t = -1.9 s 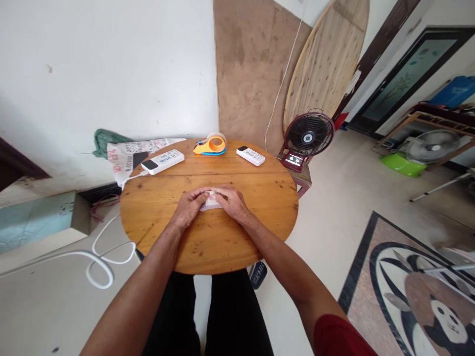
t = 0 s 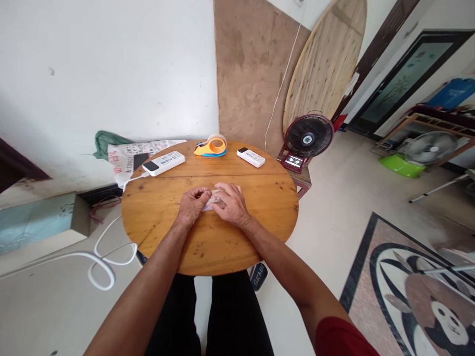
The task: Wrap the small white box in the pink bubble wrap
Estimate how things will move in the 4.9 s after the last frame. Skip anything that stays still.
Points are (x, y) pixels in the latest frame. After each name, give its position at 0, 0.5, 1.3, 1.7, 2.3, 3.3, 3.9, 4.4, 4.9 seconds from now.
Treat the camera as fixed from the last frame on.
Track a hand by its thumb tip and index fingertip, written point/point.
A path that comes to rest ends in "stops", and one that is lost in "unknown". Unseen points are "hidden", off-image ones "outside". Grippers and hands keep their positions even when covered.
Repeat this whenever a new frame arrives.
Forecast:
left hand: (213, 192)/(211, 193) (214, 192)/(210, 189) (207, 192)/(206, 186) (206, 193)/(203, 186) (200, 190)/(196, 186) (202, 191)/(199, 188) (207, 193)/(202, 186) (212, 194)/(203, 181) (213, 193)/(204, 180)
right hand: (211, 204)/(211, 197) (215, 203)/(212, 195) (214, 203)/(210, 195) (221, 195)/(218, 187) (231, 187)/(225, 183) (225, 191)/(220, 184) (227, 189)/(223, 184) (214, 182)/(215, 179) (213, 184)/(211, 186)

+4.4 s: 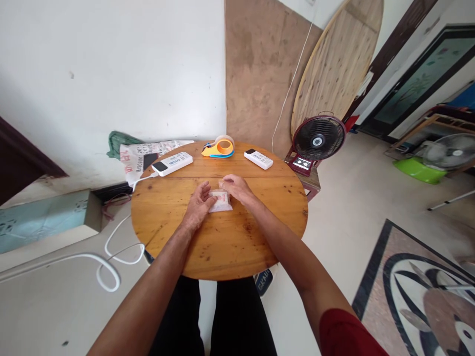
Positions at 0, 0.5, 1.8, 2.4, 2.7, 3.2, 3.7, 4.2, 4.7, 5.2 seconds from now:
left hand: (218, 196)/(210, 182) (220, 195)/(211, 182) (220, 194)/(215, 187) (221, 195)/(215, 186) (221, 195)/(215, 186) (221, 194)/(216, 185) (212, 192)/(207, 185) (213, 192)/(208, 187) (214, 193)/(208, 187) (218, 196)/(219, 194)
right hand: (221, 184)/(221, 181) (220, 186)/(218, 187) (225, 195)/(222, 198) (219, 196)/(217, 186) (220, 194)/(218, 185) (214, 193)/(214, 186) (224, 182)/(225, 183) (222, 189)/(220, 185) (219, 194)/(217, 186) (220, 194)/(218, 184)

